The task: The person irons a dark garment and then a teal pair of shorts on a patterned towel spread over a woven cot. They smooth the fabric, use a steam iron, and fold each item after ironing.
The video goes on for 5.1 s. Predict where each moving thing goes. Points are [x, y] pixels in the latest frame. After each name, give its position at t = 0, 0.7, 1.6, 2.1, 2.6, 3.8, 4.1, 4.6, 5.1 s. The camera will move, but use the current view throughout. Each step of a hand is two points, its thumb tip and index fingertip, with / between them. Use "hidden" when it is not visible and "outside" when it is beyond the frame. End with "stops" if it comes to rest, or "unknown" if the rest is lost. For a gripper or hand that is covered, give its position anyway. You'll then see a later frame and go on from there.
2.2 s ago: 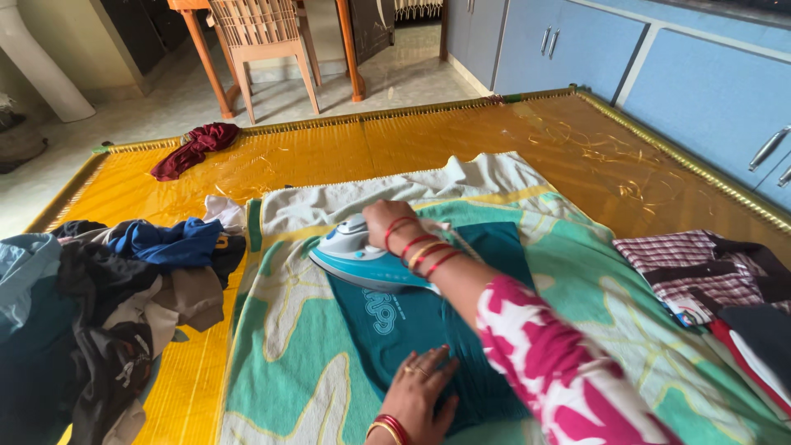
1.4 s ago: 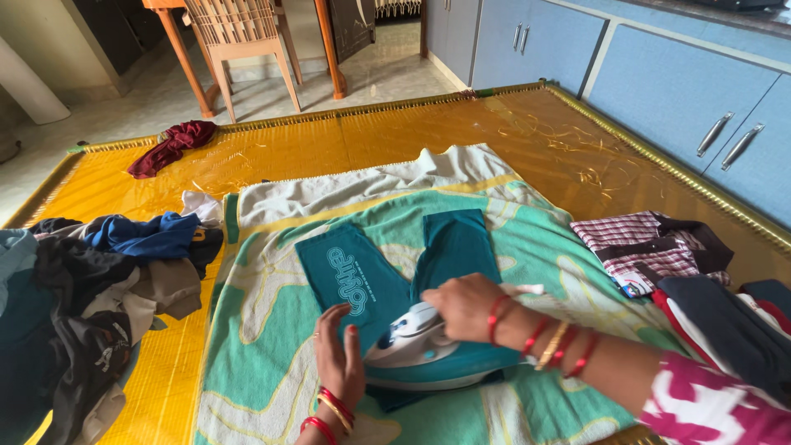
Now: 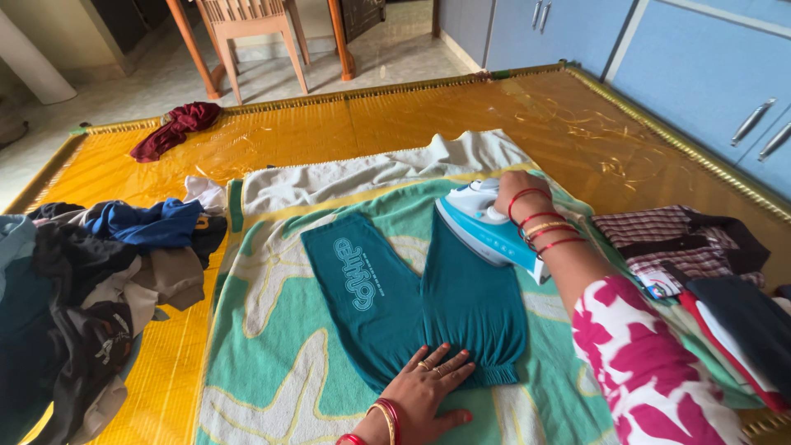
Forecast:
teal and white steam iron: [492, 226] [490, 220] [590, 285] stops
teal shorts: [420, 303] [420, 303] [420, 303] [424, 301] [437, 259] [455, 306] [417, 168] [412, 255] [421, 305]
left hand: [468, 419]/[471, 363] [462, 407]/[467, 362] [453, 403]/[469, 366] [474, 345]/[487, 322] [448, 207]/[466, 190] [369, 181]/[367, 185] [344, 117]/[341, 118] [373, 304]/[369, 295] [385, 406]/[388, 397]
right hand: [501, 200]/[507, 190] [501, 192]/[503, 190] [600, 242]/[605, 226] [521, 344]/[531, 315] [459, 299]/[466, 291] [530, 171]/[522, 167] [479, 113]/[478, 101] [492, 291]/[481, 260] [522, 366]/[506, 354]

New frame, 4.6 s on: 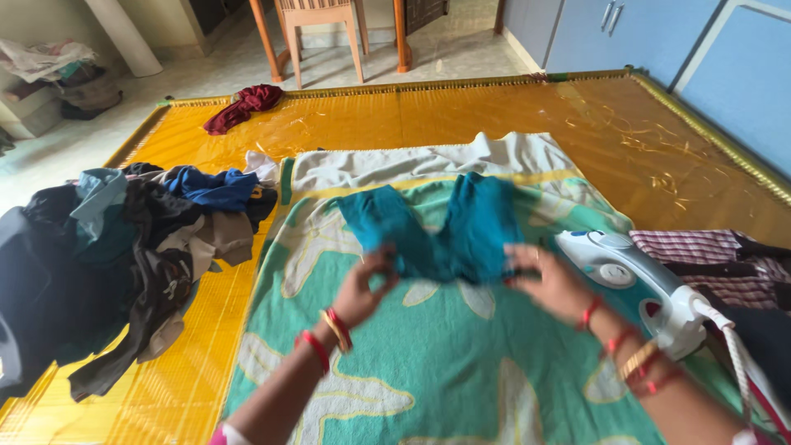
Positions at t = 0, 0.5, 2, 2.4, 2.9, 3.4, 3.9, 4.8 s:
teal shorts: [439, 241] [441, 287] [433, 287] [431, 287] stops
left hand: [397, 280]/[394, 272] [397, 372]/[401, 365] [337, 217]/[326, 209] [332, 219]/[324, 209] [358, 219]/[345, 203] [480, 335]/[479, 295] [481, 351]/[483, 318] [474, 387]/[475, 340]
right hand: [512, 284]/[505, 254] [533, 361]/[519, 347] [423, 380]/[410, 363] [420, 386]/[410, 372] [418, 369]/[430, 355] [493, 356]/[516, 355] [421, 389]/[401, 343] [434, 403]/[422, 338]

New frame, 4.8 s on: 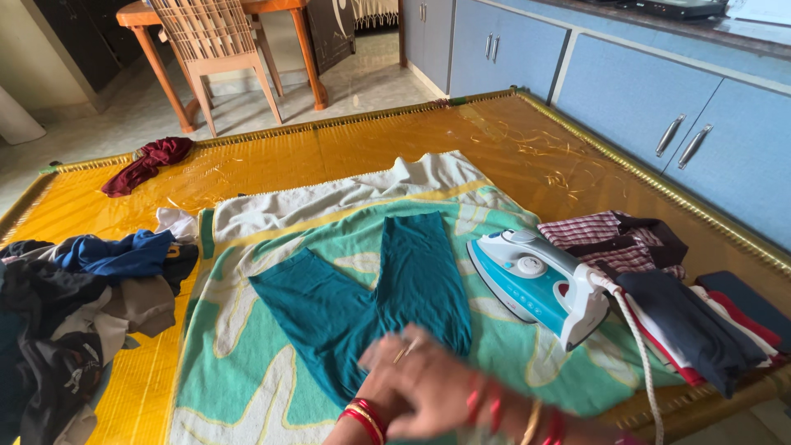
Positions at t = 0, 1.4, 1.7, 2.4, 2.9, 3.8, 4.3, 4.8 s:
teal and white steam iron: [536, 284] [378, 339] [426, 323] [416, 327] [473, 279] [473, 286] [430, 223] [458, 265]
left hand: [433, 398]/[427, 352] [268, 305]/[262, 295] [276, 304]/[270, 295] [290, 310]/[283, 300] [435, 401]/[432, 354] stops
right hand: [395, 425]/[372, 363] [375, 306]/[366, 300] [424, 299]/[419, 292] [422, 302]/[411, 297] [480, 256]/[479, 243] [481, 261]/[480, 250] [436, 197]/[441, 191] [462, 245]/[469, 232]

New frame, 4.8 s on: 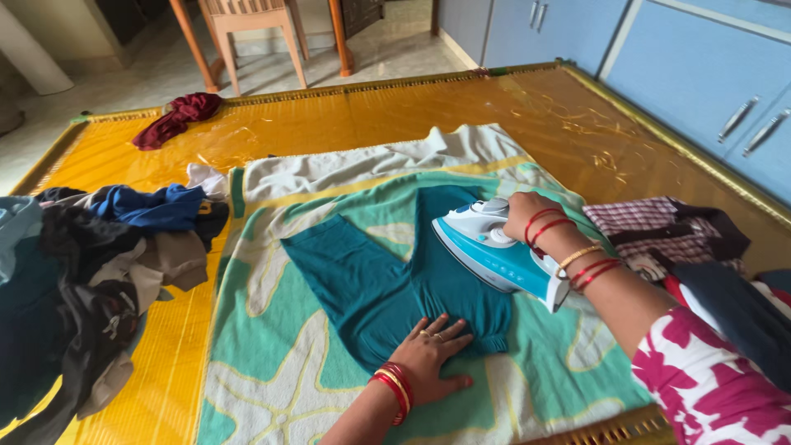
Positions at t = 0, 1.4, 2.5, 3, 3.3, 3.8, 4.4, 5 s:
teal and white steam iron: [498, 248] [421, 283] [317, 224] [365, 241] [318, 209] [420, 238] [497, 230] [519, 220]
left hand: [468, 386]/[470, 337] [469, 384]/[485, 351] [466, 369]/[470, 351] [454, 347]/[464, 327] [444, 341]/[456, 319] [443, 350]/[446, 337] [463, 374]/[468, 328] [459, 364]/[468, 326]
right hand: [507, 227]/[516, 214] [437, 255]/[432, 246] [330, 197]/[327, 188] [384, 212]/[372, 199] [338, 184]/[338, 176] [443, 205]/[441, 189] [509, 209]/[512, 198] [525, 192]/[535, 187]

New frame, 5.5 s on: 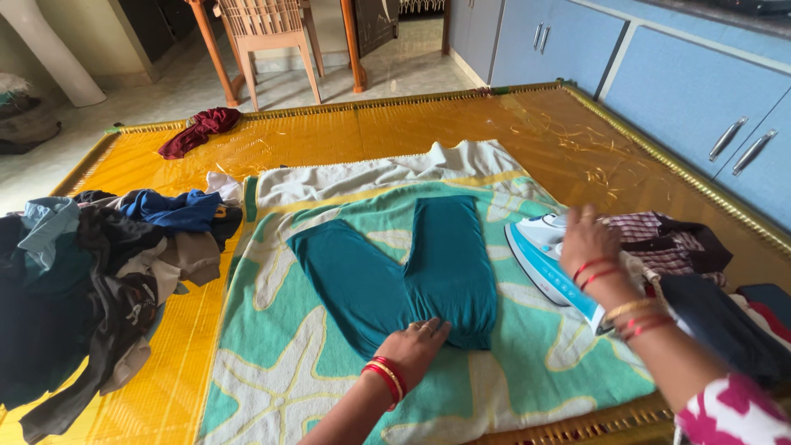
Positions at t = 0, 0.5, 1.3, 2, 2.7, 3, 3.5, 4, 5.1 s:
teal shorts: [404, 282] [405, 272] [415, 234] [438, 268] [423, 210] [403, 213] [420, 204] [413, 205] [407, 228]
left hand: [424, 348]/[445, 321] [410, 322]/[430, 312] [418, 232]/[421, 204] [446, 203]/[452, 193] [424, 119]/[419, 125] [412, 93]/[406, 102] [422, 93]/[413, 101] [426, 89]/[415, 94] [305, 230]/[309, 222]
right hand: [571, 231]/[578, 211] [470, 314]/[465, 303] [459, 232]/[466, 221] [464, 230]/[468, 222] [460, 257]/[461, 251] [433, 288]/[429, 278] [435, 283]/[433, 276] [422, 287]/[430, 290] [526, 245]/[527, 244]

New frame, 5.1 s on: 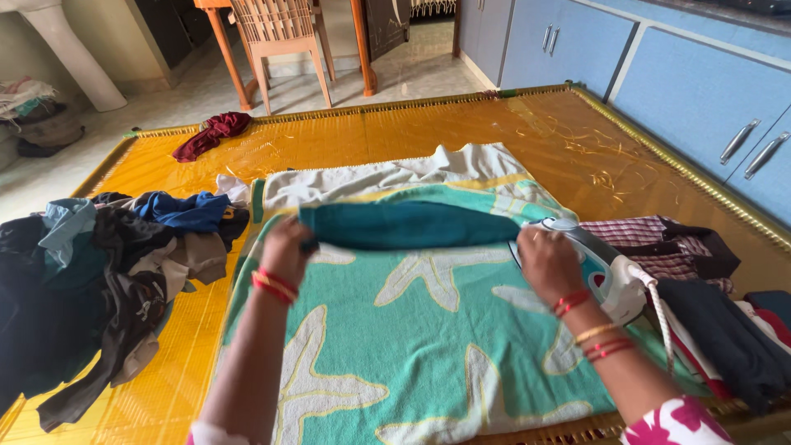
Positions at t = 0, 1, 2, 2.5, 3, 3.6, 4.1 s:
teal and white steam iron: [587, 266] [587, 266] [587, 266] [587, 266] [587, 266] [587, 266] [565, 269]
teal shorts: [408, 226] [421, 294] [408, 289] stops
left hand: [308, 226]/[312, 219] [406, 294]/[408, 270] [453, 284]/[479, 262] [471, 282]/[480, 263] [511, 302]/[494, 262] [452, 351]/[444, 301] [409, 338]/[407, 319]
right hand: [524, 243]/[525, 242] [498, 267]/[494, 257] [510, 266]/[507, 256] [507, 281]/[513, 269] [508, 260]/[507, 254] [469, 287]/[486, 259] [554, 237]/[578, 225]

